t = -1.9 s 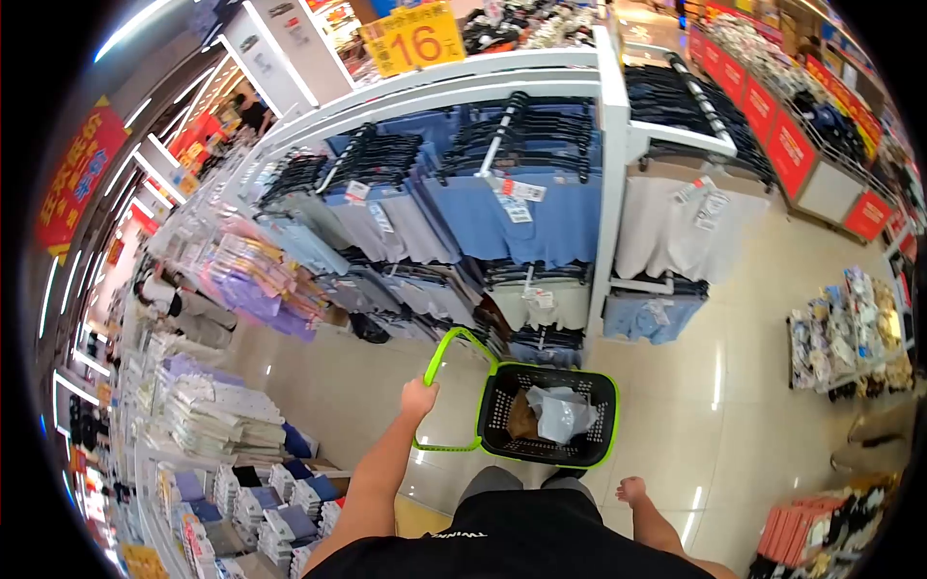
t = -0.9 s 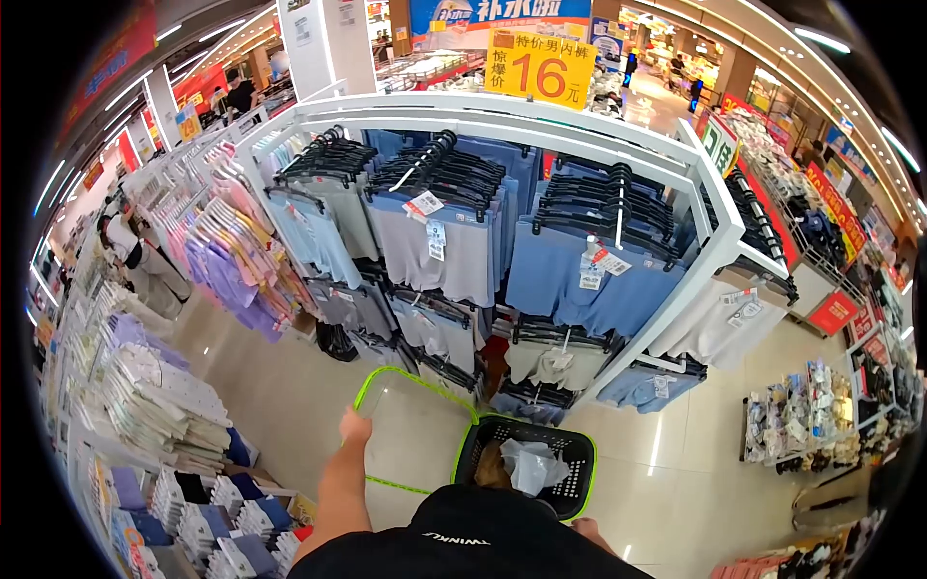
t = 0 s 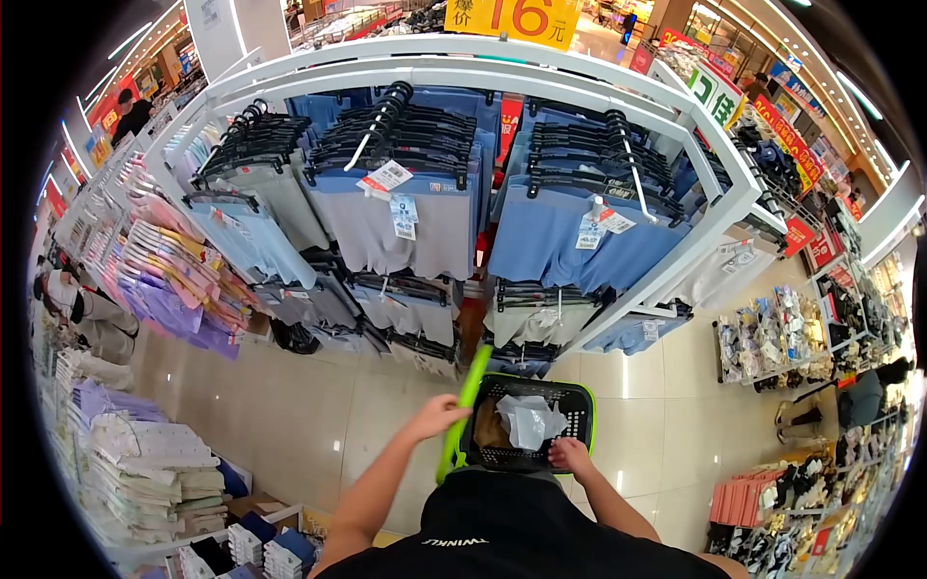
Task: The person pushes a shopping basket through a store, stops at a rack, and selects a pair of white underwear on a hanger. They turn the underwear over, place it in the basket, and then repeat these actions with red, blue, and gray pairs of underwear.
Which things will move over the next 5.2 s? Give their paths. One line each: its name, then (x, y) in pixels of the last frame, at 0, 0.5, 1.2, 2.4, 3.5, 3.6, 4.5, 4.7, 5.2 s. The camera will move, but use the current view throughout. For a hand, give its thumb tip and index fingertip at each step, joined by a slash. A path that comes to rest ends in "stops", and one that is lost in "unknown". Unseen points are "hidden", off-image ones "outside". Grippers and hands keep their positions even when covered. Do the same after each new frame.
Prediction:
black shopping basket with green handle: (527, 423) (538, 419) (517, 419) (366, 441) (362, 456) (369, 463) (400, 451) stops
left hand: (468, 410)/(463, 410) (578, 414)/(576, 426) (576, 435)/(562, 443) (422, 457)/(413, 459) (371, 442)/(365, 443) (360, 442)/(354, 442) (396, 413)/(389, 416) (399, 418)/(392, 421) (404, 417)/(397, 417)
right hand: (558, 443)/(553, 447) (552, 449)/(550, 442) (584, 461)/(580, 457) (611, 476)/(609, 477) (570, 493)/(574, 493) (574, 482)/(577, 479) (577, 511)/(577, 514) (578, 511)/(578, 511) (572, 490)/(570, 492)

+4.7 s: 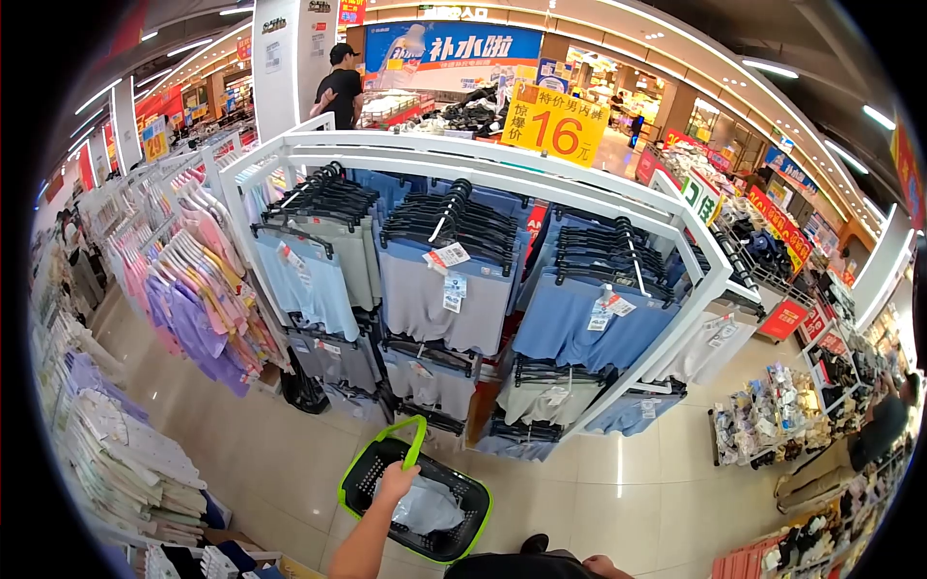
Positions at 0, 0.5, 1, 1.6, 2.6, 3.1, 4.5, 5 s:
black shopping basket with green handle: (414, 499) (417, 498) (447, 496) (485, 492) (467, 512) (528, 547) (609, 560) (657, 521)
left hand: (418, 468)/(409, 472) (423, 468)/(414, 469) (455, 471)/(447, 474) (470, 491)/(458, 491) (449, 478)/(442, 482) (502, 501)/(494, 503) (504, 521)/(506, 511) outside
right hand: (581, 565)/(581, 566) (575, 549)/(573, 551) (594, 554)/(590, 557) (606, 551)/(603, 553) (476, 540)/(477, 531) (445, 539)/(451, 549) outside outside

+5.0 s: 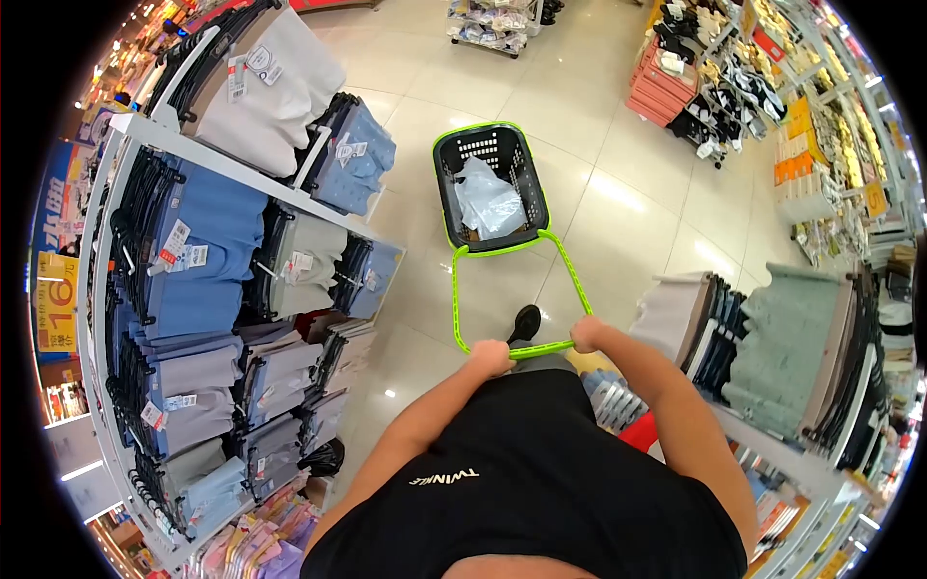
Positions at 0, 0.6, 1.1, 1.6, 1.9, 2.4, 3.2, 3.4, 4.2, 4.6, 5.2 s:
black shopping basket with green handle: (490, 188) (476, 129) (439, 95) (430, 71) (437, 51) (436, 38) (392, 37) (375, 37) (338, 41) (320, 37) (294, 58)
left hand: (512, 363)/(499, 358) (529, 272)/(517, 272) (549, 189)/(538, 197) (546, 134)/(533, 145) (536, 110)/(529, 119) (529, 87)/(520, 93) (496, 44)/(490, 66) (476, 38)/(471, 60) (433, 23)/(431, 43) (409, 9)/(411, 25) (376, 11)/(383, 25)
right hand: (579, 347)/(584, 342) (567, 249)/(571, 248) (575, 162)/(577, 162) (556, 122)/(559, 121) (551, 97)/(551, 98) (542, 68)/(540, 71) (508, 40)/(508, 42) (490, 35)/(491, 37) (445, 20)/(446, 22) (418, 8)/(419, 10) (379, 12)/(379, 14)

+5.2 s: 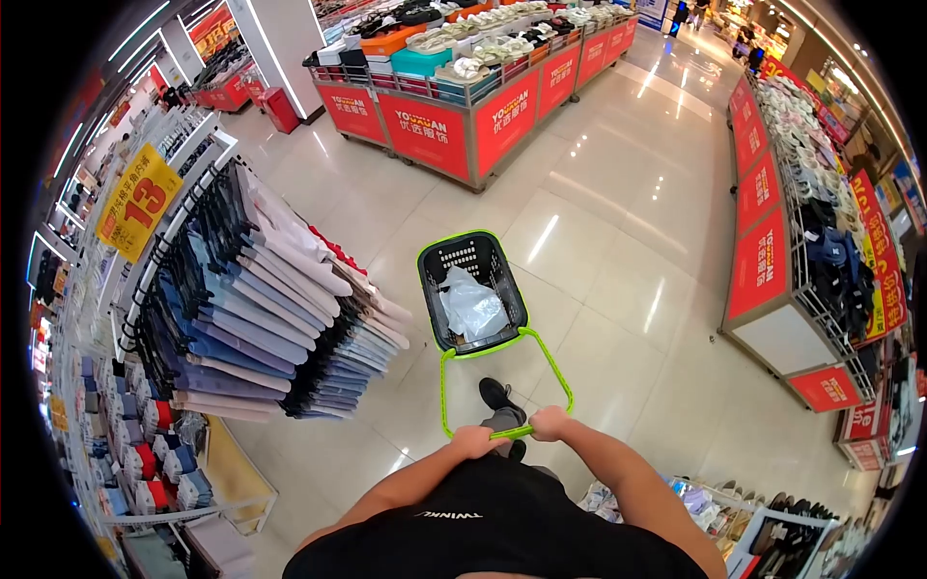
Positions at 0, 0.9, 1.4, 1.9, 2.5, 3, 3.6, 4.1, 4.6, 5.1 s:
black shopping basket with green handle: (472, 294) (442, 254) (417, 238) (404, 217) (374, 205) (355, 191) (343, 177) (344, 179) (363, 206) (369, 212)
left hand: (508, 442)/(486, 444) (510, 346)/(495, 362) (508, 284)/(496, 305) (487, 242)/(473, 261) (444, 217)/(434, 235) (398, 194)/(388, 211) (371, 160)/(364, 174) (343, 158)/(330, 163) (432, 218)/(433, 233) (417, 209)/(419, 223)
right hand: (536, 433)/(541, 429) (537, 334)/(539, 330) (525, 269)/(526, 267) (501, 230)/(501, 232) (459, 205)/(462, 206) (417, 186)/(419, 187) (387, 156)/(389, 157) (360, 147)/(361, 149) (340, 150)/(337, 150) (345, 156)/(342, 154)

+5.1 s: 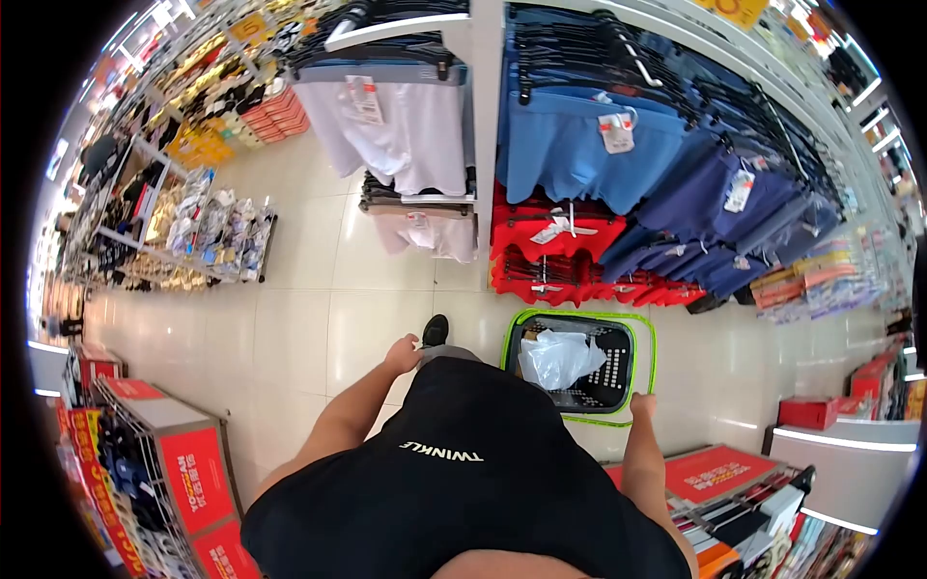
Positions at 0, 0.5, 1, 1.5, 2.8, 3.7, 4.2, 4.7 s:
white underwear with gray waistband on a black hanger: (388, 127) (388, 127) (392, 119) (368, 165) hidden (328, 177) stops
left hand: (422, 353)/(415, 339) (367, 239)/(359, 231) (329, 143)/(319, 134) (286, 173)/(319, 152) unknown
right hand: (635, 394)/(645, 396) (561, 323)/(568, 316) (432, 178)/(462, 142) (440, 165)/(443, 158) (462, 210)/(473, 195) (337, 155)/(356, 130) (356, 147)/(360, 142) (356, 146)/(360, 143)

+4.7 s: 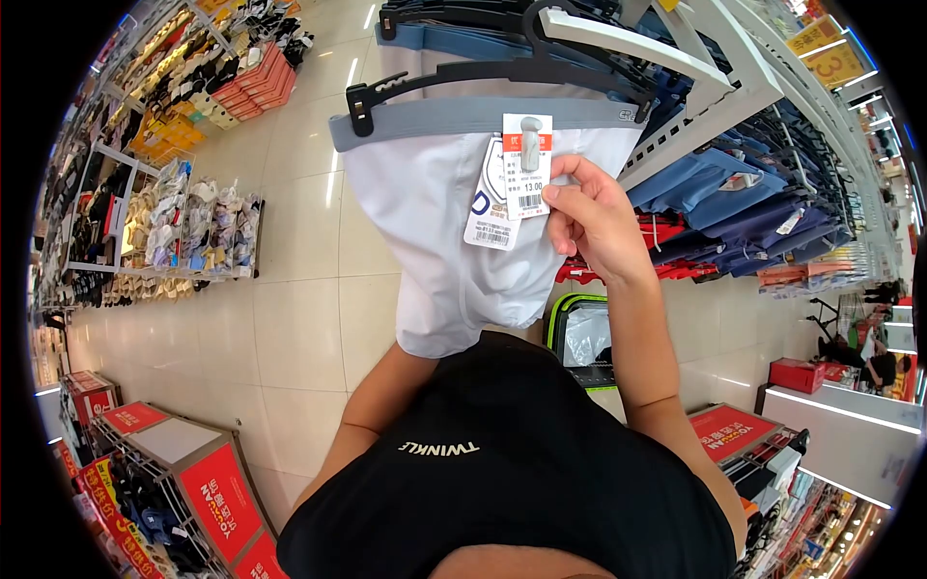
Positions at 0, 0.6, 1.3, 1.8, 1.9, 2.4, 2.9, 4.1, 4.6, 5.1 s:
white underwear with gray waistband on a black hanger: (471, 210) (470, 209) (473, 201) (491, 190) (491, 188) (510, 183) (501, 181) (498, 174) (509, 136) (515, 129)
left hand: (452, 250)/(442, 209) (452, 251)/(438, 208) (449, 250)/(431, 206) (359, 223)/(393, 189) (328, 225)/(376, 188) (407, 217)/(412, 218) (365, 210)/(373, 211) (466, 265)/(465, 247) (370, 170)/(352, 145) (389, 92)/(384, 75)
right hand: (551, 190)/(545, 180) (554, 193)/(550, 183) (596, 188)/(601, 164) (577, 252)/(576, 225) (582, 254)/(574, 238) (581, 256)/(581, 235) (619, 253)/(607, 248) (549, 261)/(551, 236) (593, 228)/(606, 196) (626, 132)/(657, 98)

